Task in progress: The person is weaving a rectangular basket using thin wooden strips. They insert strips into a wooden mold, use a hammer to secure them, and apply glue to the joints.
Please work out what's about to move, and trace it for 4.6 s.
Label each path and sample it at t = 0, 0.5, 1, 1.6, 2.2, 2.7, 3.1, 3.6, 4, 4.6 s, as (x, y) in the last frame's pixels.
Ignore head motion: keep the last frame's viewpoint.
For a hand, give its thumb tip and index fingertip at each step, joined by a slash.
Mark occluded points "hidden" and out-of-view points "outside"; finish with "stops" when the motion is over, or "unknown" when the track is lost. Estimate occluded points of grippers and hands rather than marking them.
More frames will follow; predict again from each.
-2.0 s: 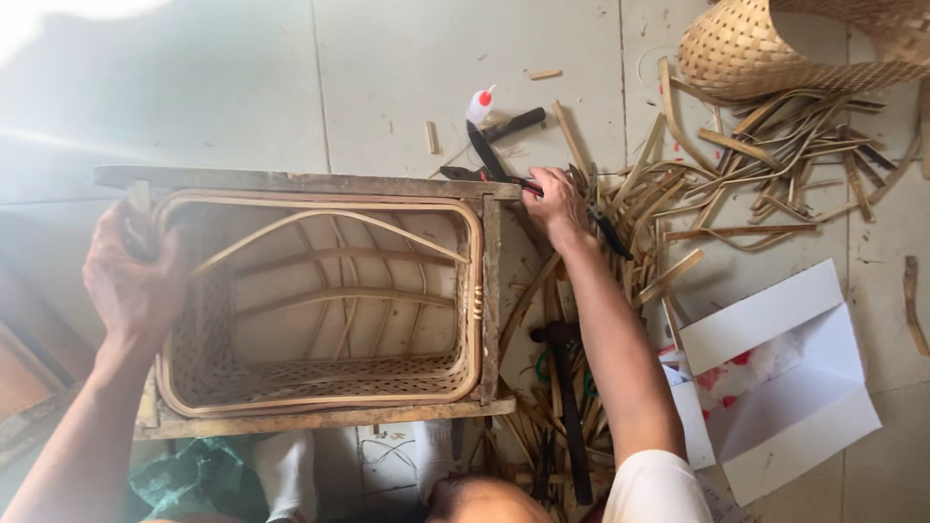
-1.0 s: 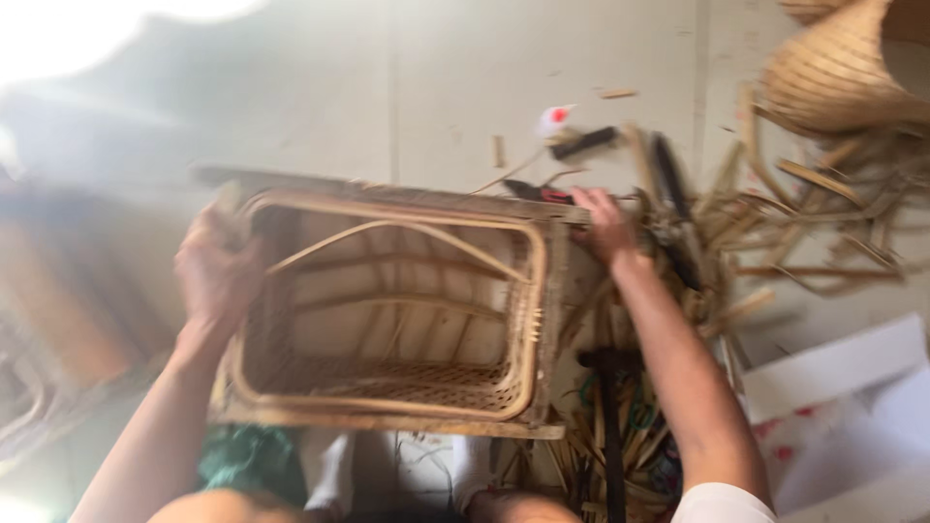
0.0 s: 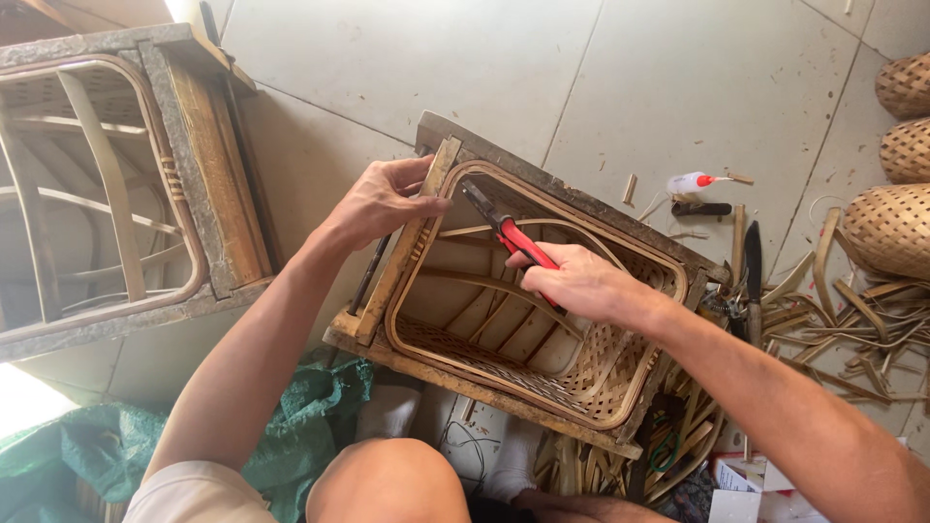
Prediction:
red-handled pliers: (516, 240) (499, 214) (498, 205) (496, 207) (500, 222) (506, 276) (489, 277) (482, 269) (480, 273) (769, 395)
left hand: (447, 206)/(442, 162) (442, 203)/(443, 163) (443, 205)/(437, 157) (440, 203)/(436, 154) (435, 199)/(430, 155) (422, 282)/(380, 227) (400, 295)/(410, 257) (394, 310)/(413, 256) (400, 298)/(413, 253) (427, 255)/(408, 243)
right hand: (530, 283)/(514, 266) (518, 255)/(508, 245) (518, 248)/(521, 260) (522, 243)/(523, 239) (513, 262)/(491, 250) (535, 328)/(509, 295) (518, 321)/(512, 294) (510, 309)/(506, 288) (502, 315)/(505, 295) (734, 409)/(725, 412)

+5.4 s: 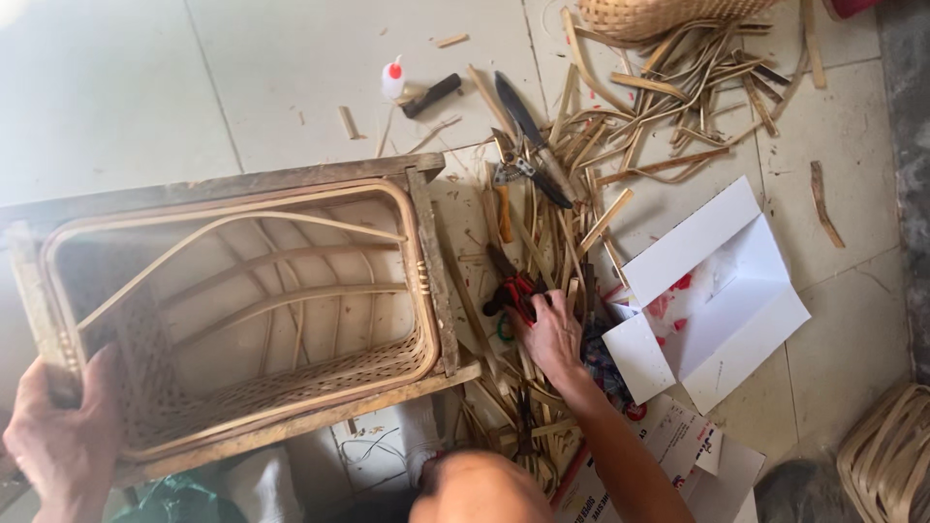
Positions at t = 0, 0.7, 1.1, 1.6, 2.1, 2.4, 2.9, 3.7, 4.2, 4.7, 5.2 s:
red-handled pliers: (514, 288) (491, 272) stops
long bamboo strip: hidden (500, 161) (258, 160) (123, 296) (111, 343) (107, 349) (130, 356) (238, 276) stops
long bamboo strip: hidden hidden hidden hidden hidden hidden hidden (518, 123) (483, 82) (560, 168) (70, 355)
left hand: (102, 375)/(82, 398) (110, 369)/(69, 359) (91, 368)/(45, 344) (87, 369)/(27, 350) (91, 368)/(27, 354) (84, 369)/(7, 356) (70, 399)/(53, 357) (83, 401)/(73, 411) (107, 408)/(63, 394) (114, 425)/(32, 412) (83, 433)/(9, 425)
right hand: (509, 310)/(535, 299) (497, 192)/(491, 189) (244, 174)/(203, 119) (84, 327)/(36, 309) (52, 371)/outside (85, 369)/(47, 361) (107, 373)/(97, 364) (505, 116)/(505, 112) (483, 90)/(483, 86) outside outside

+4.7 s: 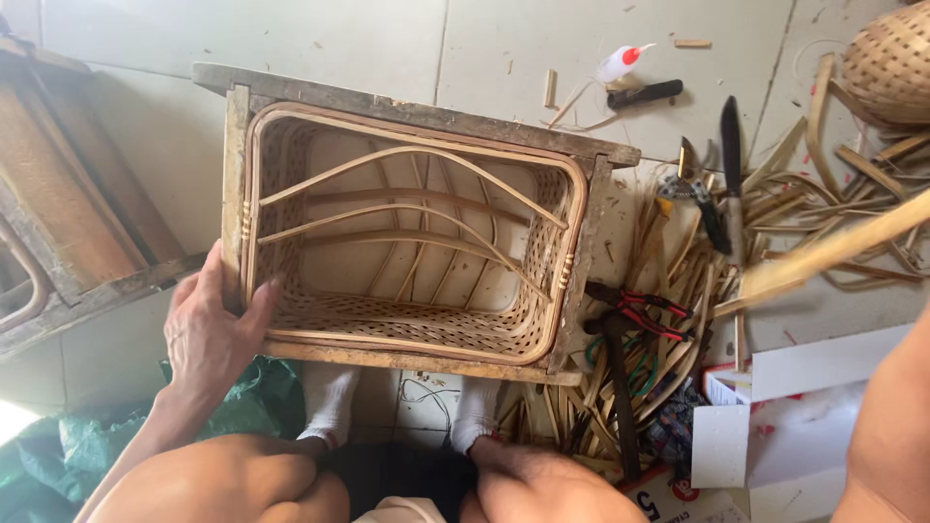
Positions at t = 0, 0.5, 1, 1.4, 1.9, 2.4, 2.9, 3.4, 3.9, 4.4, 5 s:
black-bladed knife with wooden handle: (732, 177) (732, 177) (732, 177) (732, 177) (732, 177) (732, 177) (732, 177) (704, 168) (713, 160) (572, 160) (564, 152)
long bamboo strip: (828, 250) (279, 213) (280, 256) (309, 261) (301, 254) (414, 236) stops
left hand: (269, 287)/(216, 246) (244, 283)/(198, 249) (231, 279)/(180, 246) (220, 282)/(216, 253) (244, 272)/(191, 228) (488, 157)/(441, 100) (476, 160)/(424, 101) (453, 165)/(418, 83) (441, 166)/(400, 96) (442, 166)/(405, 89) (439, 167)/(409, 69)
right hand: (880, 40)/outside (236, 238)/(202, 200) (242, 271)/(227, 253) (256, 276)/(250, 262) (297, 256)/(282, 215) (661, 204)/(680, 176) (724, 191)/(741, 182) (706, 197)/(715, 194) (721, 189)/(728, 185) (611, 179)/(611, 162) (539, 150)/(549, 146)

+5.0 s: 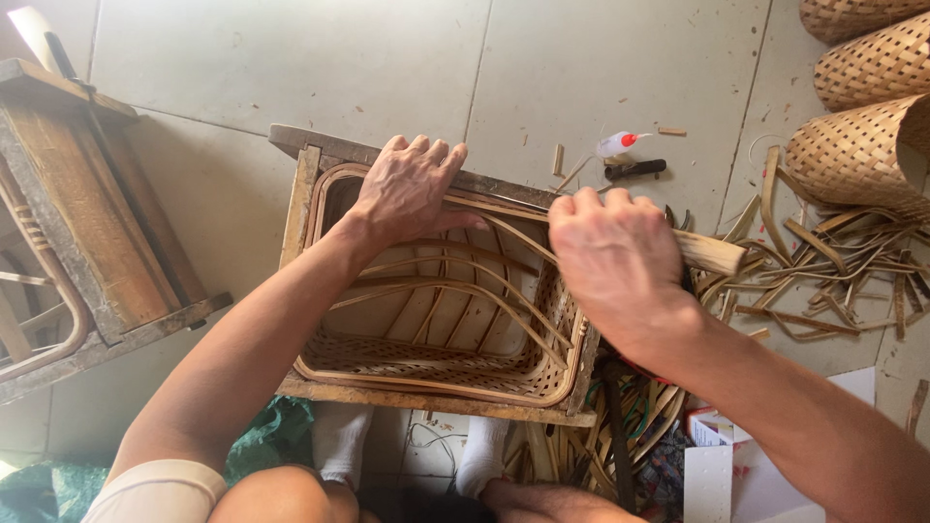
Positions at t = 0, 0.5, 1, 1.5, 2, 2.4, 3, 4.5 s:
black-bladed knife with wooden handle: (610, 230) (617, 196) (570, 181) (595, 186) (799, 274) (725, 343) (728, 332) (728, 332)
left hand: (480, 230)/(455, 146) (470, 222)/(471, 189) (478, 232)/(463, 159) (479, 228)/(441, 174) (509, 247)/(498, 173) (531, 241)/(504, 196) (514, 237)/(485, 196) (467, 432)/(475, 386)
right hand: (582, 224)/(590, 222) (587, 204)/(594, 204) (583, 173)/(592, 174) (600, 190)/(600, 192) (765, 306)/(764, 320) (696, 349)/(695, 356) (642, 315)/(645, 302) (792, 286)/(789, 258)

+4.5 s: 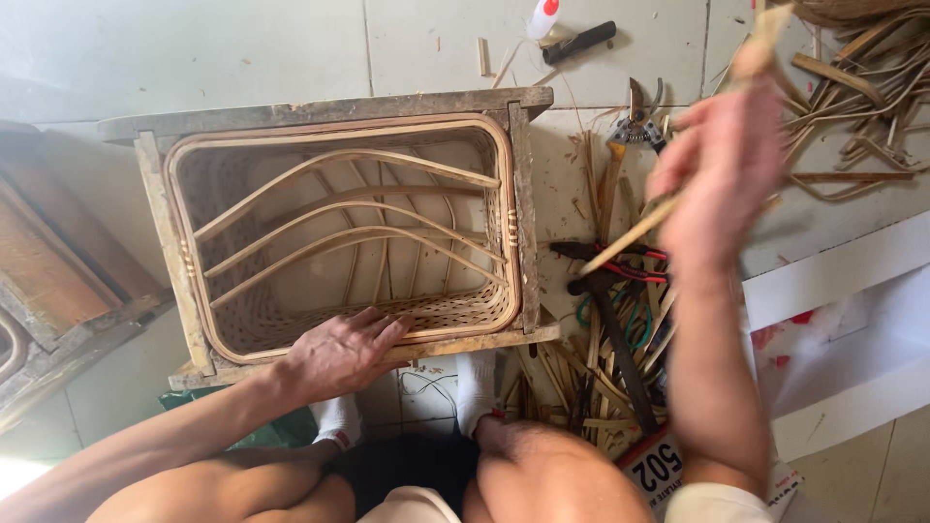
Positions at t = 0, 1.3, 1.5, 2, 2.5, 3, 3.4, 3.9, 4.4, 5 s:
short bamboo strip: (676, 196) (457, 234) (457, 239) (469, 238) (454, 204) stops
short bamboo strip: hidden hidden hidden hidden hidden (727, 75) (677, 96) (450, 191) (442, 221) (423, 229)
left hand: (402, 365)/(405, 317) (417, 230)/(416, 199) (432, 145)/(409, 80) (402, 148)/(455, 112) (383, 154)/(391, 72) (363, 138)/(313, 107) (375, 152)/(339, 72) (359, 372)/(367, 331) (361, 378)/(368, 333) (370, 139)/(345, 84)
right hand: (737, 114)/(734, 75) (458, 175)/(466, 137) (449, 159)/(457, 124) (444, 162)/(447, 130) (472, 157)/(470, 145) (694, 96)/(719, 92) (709, 42)/(684, 32) (445, 168)/(423, 129) (436, 188)/(436, 146) (399, 183)/(398, 152)

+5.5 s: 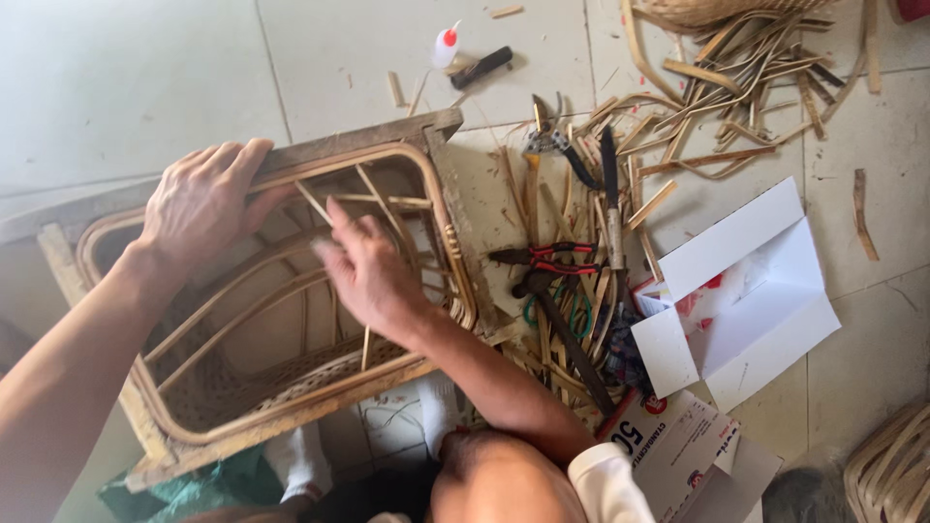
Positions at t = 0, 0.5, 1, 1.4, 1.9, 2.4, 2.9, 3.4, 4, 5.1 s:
short bamboo strip: (356, 261) (363, 286) stops
short bamboo strip: hidden hidden (631, 76) (554, 113) (316, 258) (306, 280) (590, 248) hidden hidden hidden
flat bamboo strip: (651, 203) (651, 203) (651, 203) (651, 203) (651, 203) (651, 203) (651, 203) (651, 203) (700, 194) (534, 183)
left hand: (289, 197)/(261, 148) (257, 210)/(231, 160) (206, 199)/(200, 224) (200, 192)/(194, 214) (217, 266)/(232, 256) (293, 441)/(291, 394) (267, 450)/(269, 392) (266, 441)/(263, 385) (274, 436)/(265, 383) (269, 446)/(265, 388)
right hand: (317, 248)/(327, 208) (605, 132)/(600, 112) (645, 85)/(640, 89) (577, 28)/(579, 9) (288, 188)/(280, 133) (261, 225)/(250, 185) (575, 182)/(583, 161) (565, 201)/(566, 205) (706, 169)/(705, 180) (634, 208)/(651, 201)

